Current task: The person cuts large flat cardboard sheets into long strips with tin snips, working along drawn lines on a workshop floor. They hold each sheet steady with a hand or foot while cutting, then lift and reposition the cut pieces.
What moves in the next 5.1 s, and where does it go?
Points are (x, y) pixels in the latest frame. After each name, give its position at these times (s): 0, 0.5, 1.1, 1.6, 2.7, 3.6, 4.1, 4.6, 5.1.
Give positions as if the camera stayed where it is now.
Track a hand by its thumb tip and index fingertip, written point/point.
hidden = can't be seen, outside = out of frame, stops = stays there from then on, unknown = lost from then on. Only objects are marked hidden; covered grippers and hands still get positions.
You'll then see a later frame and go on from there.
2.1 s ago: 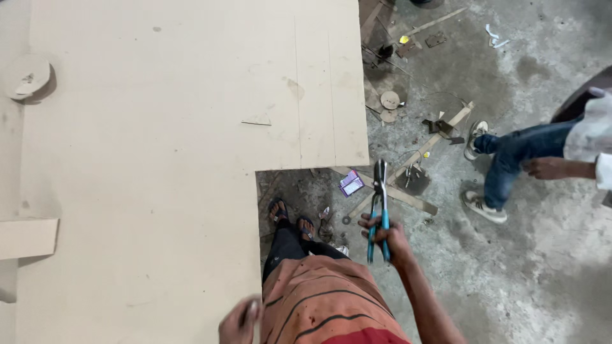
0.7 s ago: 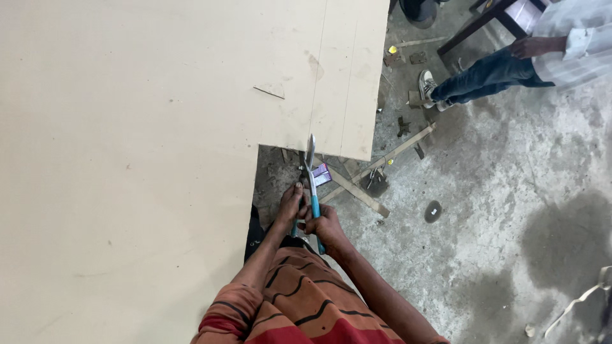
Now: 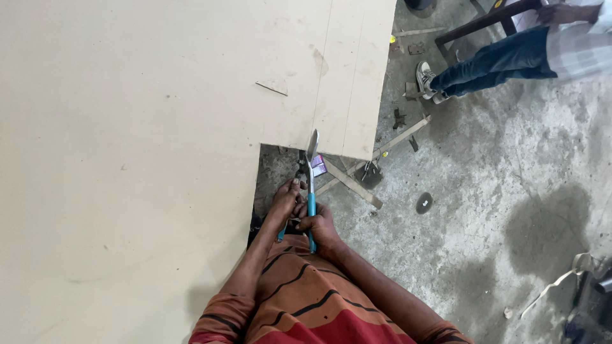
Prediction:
tin snips with teal handles: (309, 184) (305, 188) (298, 190) (299, 187) (298, 181) (293, 185) (293, 186) (294, 179) (300, 183)
left hand: (298, 175)/(306, 185) (298, 179)/(305, 191) (313, 200)/(286, 184) (307, 205)/(293, 192) (280, 181)/(294, 196) (290, 131)/(280, 128) (287, 135)/(280, 136) (288, 135)/(284, 143) (277, 162)/(282, 142)
right hand: (301, 223)/(299, 212) (295, 227)/(282, 221) (283, 227)/(277, 223) (292, 207)/(280, 217) (286, 212)/(282, 198) (278, 221)/(276, 212) (284, 226)/(276, 212) (279, 222)/(280, 216) (291, 221)/(286, 212)

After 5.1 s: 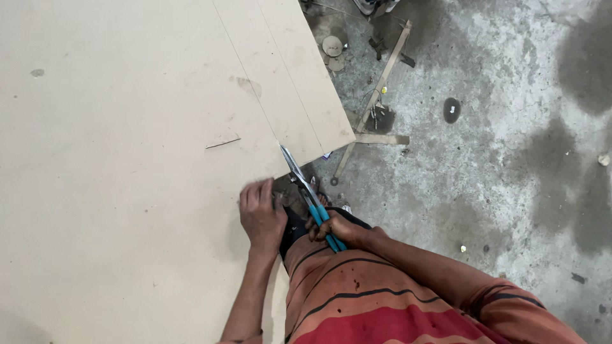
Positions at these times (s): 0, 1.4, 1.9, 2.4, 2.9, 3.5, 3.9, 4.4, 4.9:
tin snips with teal handles: (309, 195) (363, 192) (382, 185) (390, 188) (402, 180) (397, 164) (364, 204) (346, 190) (341, 183)
left hand: (273, 197)/(267, 179) (354, 196)/(341, 179) (385, 191)/(382, 178) (389, 195)/(382, 179) (407, 182)/(405, 180) (296, 147)/(298, 148) (303, 143)/(295, 142) (307, 146)/(305, 144) (308, 146)/(303, 143)
right hand: (320, 234)/(311, 228) (392, 232)/(369, 219) (374, 218)/(374, 202) (394, 202)/(391, 205) (373, 194)/(368, 188) (398, 195)/(380, 175) (380, 233)/(374, 231) (365, 233)/(353, 224) (354, 221)/(341, 203)

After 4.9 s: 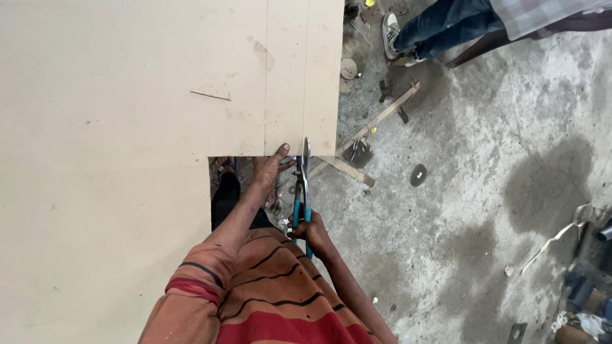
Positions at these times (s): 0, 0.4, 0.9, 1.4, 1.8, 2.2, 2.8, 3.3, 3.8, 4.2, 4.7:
tin snips with teal handles: (303, 191) (299, 190) (302, 190) (302, 190) (302, 186) (300, 185) (299, 179) (300, 179) (299, 174) (294, 176) (290, 177)
left hand: (290, 140)/(286, 136) (291, 140)/(285, 134) (291, 140)/(285, 133) (291, 138)/(285, 135) (291, 138)/(286, 134) (289, 138)/(285, 135) (288, 137)/(282, 132) (288, 136)/(288, 138) (287, 141)/(284, 143) (285, 175)/(282, 172) (269, 146)/(279, 125)
right hand: (300, 231)/(295, 210) (296, 230)/(290, 205) (302, 231)/(291, 204) (297, 228)/(288, 207) (293, 236)/(281, 212) (286, 229)/(282, 213) (292, 216)/(285, 194) (287, 217)/(282, 202) (295, 214)/(284, 195) (283, 205)/(278, 210) (280, 206)/(277, 215)

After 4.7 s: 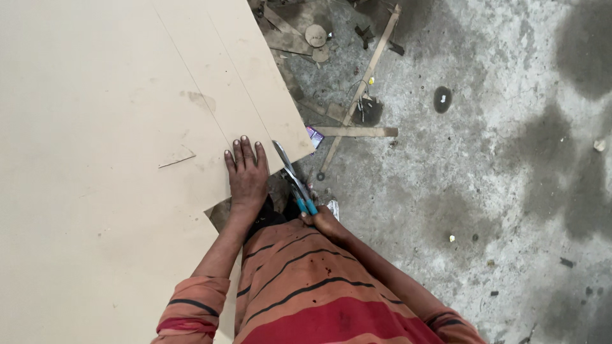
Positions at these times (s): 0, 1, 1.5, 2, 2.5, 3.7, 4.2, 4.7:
tin snips with teal handles: (295, 182) (296, 186) (292, 185) (286, 179) (287, 178) (293, 170) (297, 171) (300, 170)
left hand: (259, 166)/(257, 143) (256, 179)/(256, 146) (262, 183)/(256, 147) (257, 180)/(254, 145) (257, 181)/(256, 149) (265, 174)/(264, 148) (270, 169)/(267, 147) (273, 171)/(267, 145)
right hand: (298, 212)/(301, 220) (314, 227)/(303, 221) (312, 223)/(296, 210) (301, 219)/(294, 210) (297, 220)/(296, 216) (296, 206)/(299, 205) (295, 215)/(296, 210) (315, 210)/(298, 200)

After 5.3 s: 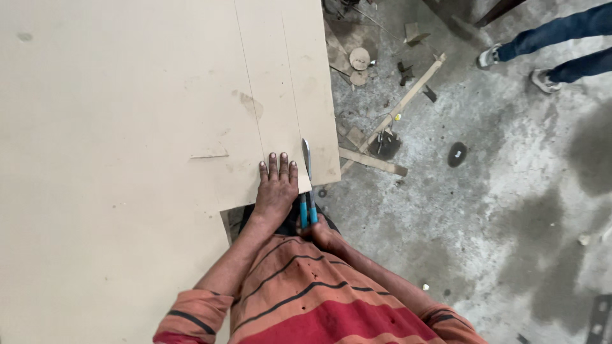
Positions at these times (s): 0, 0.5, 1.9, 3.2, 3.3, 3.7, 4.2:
tin snips with teal handles: (309, 186) (302, 179) (303, 176) (311, 169) (310, 166) (311, 163) (309, 157)
left hand: (287, 184)/(291, 162) (274, 190)/(285, 163) (272, 191)/(286, 160) (277, 189)/(289, 158) (279, 187)/(290, 157) (283, 183)/(291, 154) (284, 184)/(292, 156)
right hand: (298, 229)/(300, 226) (307, 220)/(293, 210) (299, 218)/(290, 205) (313, 206)/(305, 193) (313, 208)/(304, 193) (309, 205)/(303, 197) (305, 187)/(299, 193)

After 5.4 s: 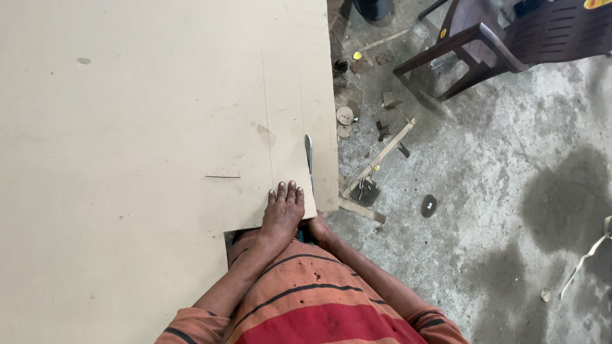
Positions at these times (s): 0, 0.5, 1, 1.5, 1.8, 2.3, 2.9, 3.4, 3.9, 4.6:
tin snips with teal handles: (312, 182) (314, 182) (312, 170) (314, 247) (354, 253) (300, 271) (301, 267) (284, 267) (278, 250) (273, 246)
left hand: (289, 216)/(297, 187) (287, 215)/(299, 187) (287, 216)/(298, 191) (281, 235)/(281, 221) (267, 226)/(271, 221) (272, 212)/(267, 205) (275, 208)/(257, 196) (246, 209)/(245, 207) (244, 210)/(244, 206) (256, 221)/(256, 217)
right hand: (300, 204)/(289, 209) (306, 212)/(294, 218) (298, 234)/(294, 219) (316, 291)/(300, 261) (351, 312)/(337, 276) (320, 332)/(299, 291) (321, 324)/(311, 291) (298, 332)/(284, 288) (279, 311)/(274, 268) (270, 302)/(272, 256)

